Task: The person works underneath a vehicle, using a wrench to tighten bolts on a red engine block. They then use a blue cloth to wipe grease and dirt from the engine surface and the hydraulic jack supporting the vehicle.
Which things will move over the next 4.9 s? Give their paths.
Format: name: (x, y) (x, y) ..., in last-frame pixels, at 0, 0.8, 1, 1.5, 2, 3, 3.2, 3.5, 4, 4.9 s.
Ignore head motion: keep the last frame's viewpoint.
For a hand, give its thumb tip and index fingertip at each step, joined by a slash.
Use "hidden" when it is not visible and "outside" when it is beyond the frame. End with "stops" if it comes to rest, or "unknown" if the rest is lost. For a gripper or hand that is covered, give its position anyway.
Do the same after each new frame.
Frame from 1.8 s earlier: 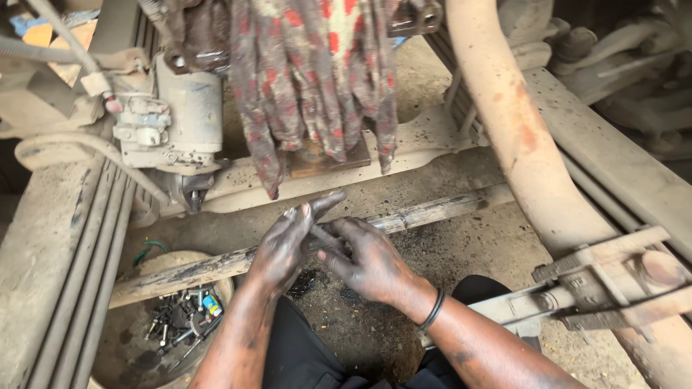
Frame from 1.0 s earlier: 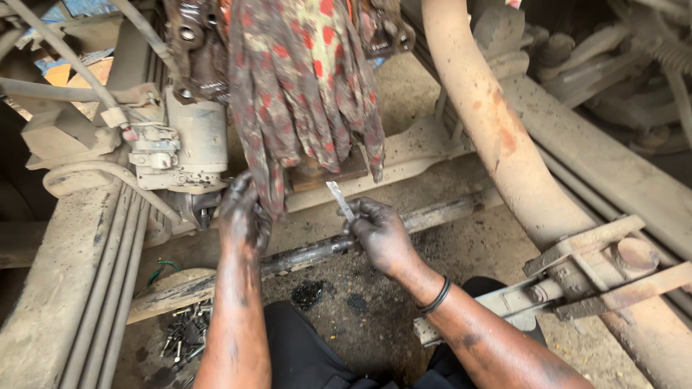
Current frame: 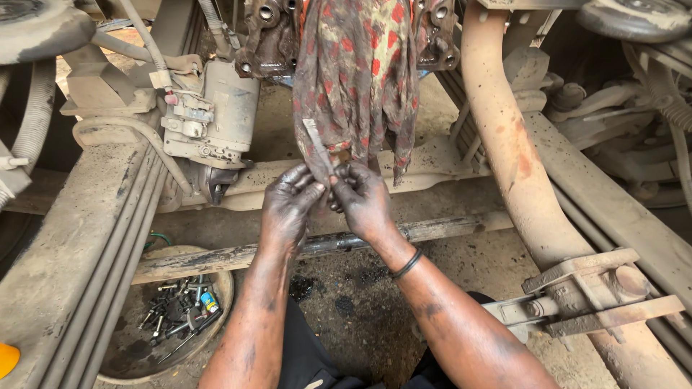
flat metal scraper blade: (319, 149) (318, 176) (344, 148) (340, 140) (335, 131) (454, 61) (482, 44) hidden hidden hidden
greasy rag with red spots: (355, 84) (357, 74) (355, 74) (363, 84) (361, 79) (371, 71) (367, 73) (390, 83) (374, 97) (366, 103)
left hand: (323, 184)/(322, 164) (289, 134)/(295, 137) (282, 137)/(287, 140) (329, 169)/(333, 174) (338, 163)/(341, 165) (346, 178)/(343, 180) (341, 169)/(330, 160) (380, 39)/outside (407, 20)/outside (403, 24)/(397, 1)
right hand: (333, 178)/(331, 181) (336, 200)/(335, 202) (352, 180)/(350, 182) (342, 184)/(337, 175) (347, 180)/(337, 152) (379, 136)/(381, 141) (467, 59)/(461, 63) outside outside outside

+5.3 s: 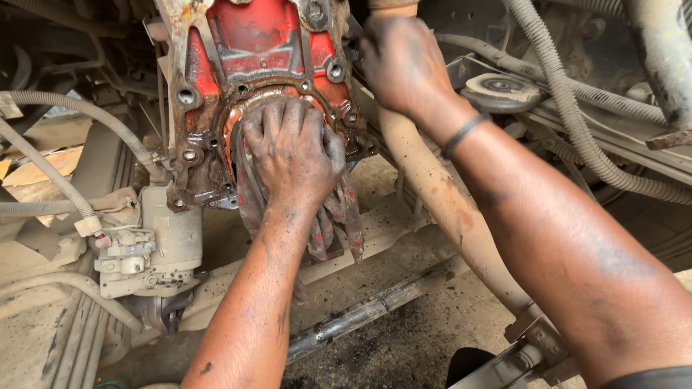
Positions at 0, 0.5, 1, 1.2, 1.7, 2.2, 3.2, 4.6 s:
flat metal scraper blade: (357, 29) (358, 21) hidden hidden hidden (337, 1) outside hidden
right hand: (368, 44)/(369, 49) (365, 38)/(368, 41) (366, 77)/(371, 78) (352, 20)/(354, 17) outside (357, 22)/(356, 14) outside/(340, 10) (345, 36)/(342, 21)

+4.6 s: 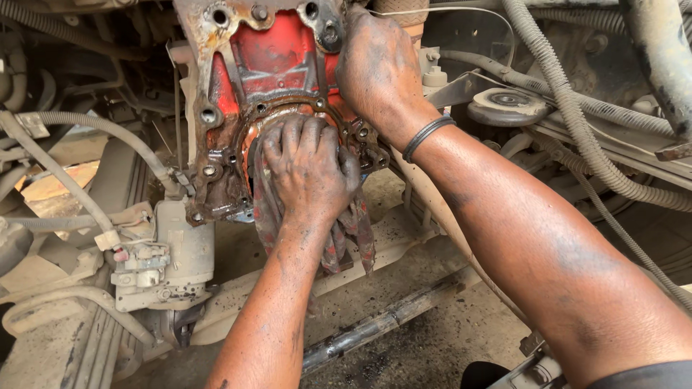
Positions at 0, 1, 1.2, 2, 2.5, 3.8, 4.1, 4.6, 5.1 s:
flat metal scraper blade: hidden outside hidden hidden hidden (392, 207) (391, 209) (385, 211) (385, 208)
greasy rag with red spots: (328, 214) (332, 214) (336, 215) (342, 213) (343, 212) (349, 209) (344, 214) (337, 219) (332, 224)
right hand: (356, 52)/(354, 38) (399, 9)/outside (370, 12)/(375, 11) (384, 17)/outside (377, 44)/(372, 30) (390, 220)/(393, 211) (388, 221)/(392, 212) (391, 224)/(390, 218) (388, 217)/(391, 212)

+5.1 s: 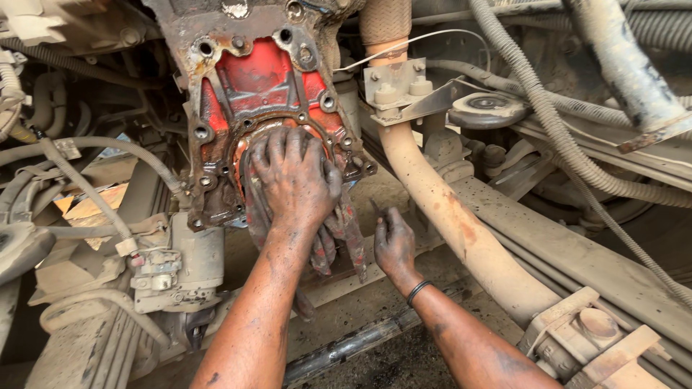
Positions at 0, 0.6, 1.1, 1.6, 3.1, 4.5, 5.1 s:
flat metal scraper blade: (377, 210) (370, 205) (344, 144) (304, 50) (310, 25) (332, 13) (310, 10)
greasy rag with red spots: (319, 221) (318, 221) (315, 222) (308, 224) (305, 228) stops
left hand: (327, 168)/(316, 143) (329, 170)/(319, 142) (323, 168)/(313, 144) (322, 169)/(311, 145) (319, 171)/(307, 149) stops
right hand: (380, 218)/(383, 213) (374, 225)/(375, 211) (354, 132)/(355, 106) (339, 70)/(329, 58) (324, 40)/(333, 41) (342, 22)/(354, 39) (324, 15)/(342, 31)

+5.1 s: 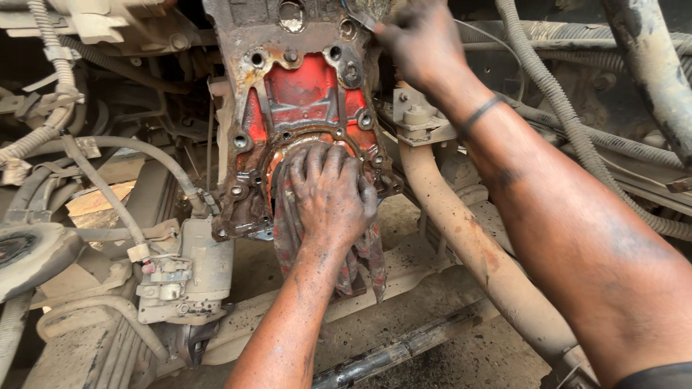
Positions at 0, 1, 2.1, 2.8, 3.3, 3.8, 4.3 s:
flat metal scraper blade: (365, 21) (373, 27) (387, 16) (399, 9) (408, 4) outside hidden
right hand: (379, 27)/(394, 43) (376, 30)/(392, 46) (389, 18)/(390, 36) outside/(409, 5) (416, 6)/(417, 29) (415, 1)/(418, 19) outside/(410, 18)

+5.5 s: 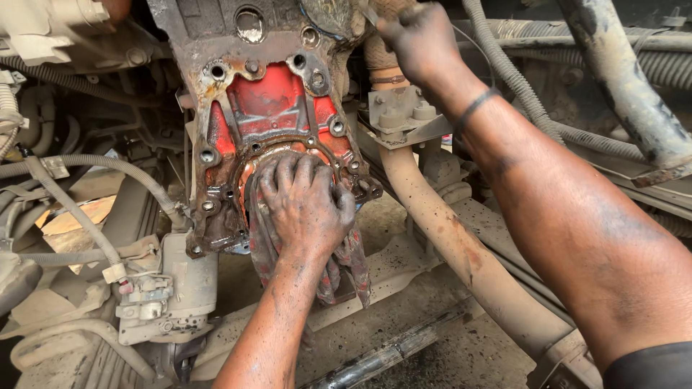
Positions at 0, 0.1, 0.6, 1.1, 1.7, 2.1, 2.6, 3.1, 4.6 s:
flat metal scraper blade: (372, 16) (364, 16) (365, 24) (353, 12) (355, 71) (351, 80) (347, 91) (342, 101) (337, 81)
right hand: (377, 25)/(388, 43) (369, 18)/(377, 37) (373, 32)/(394, 57) (361, 19)/(375, 22) (360, 79)/(374, 86) (376, 106)/(374, 106) (360, 71)/(366, 65) (351, 104)/(355, 112) (341, 87)/(348, 103)

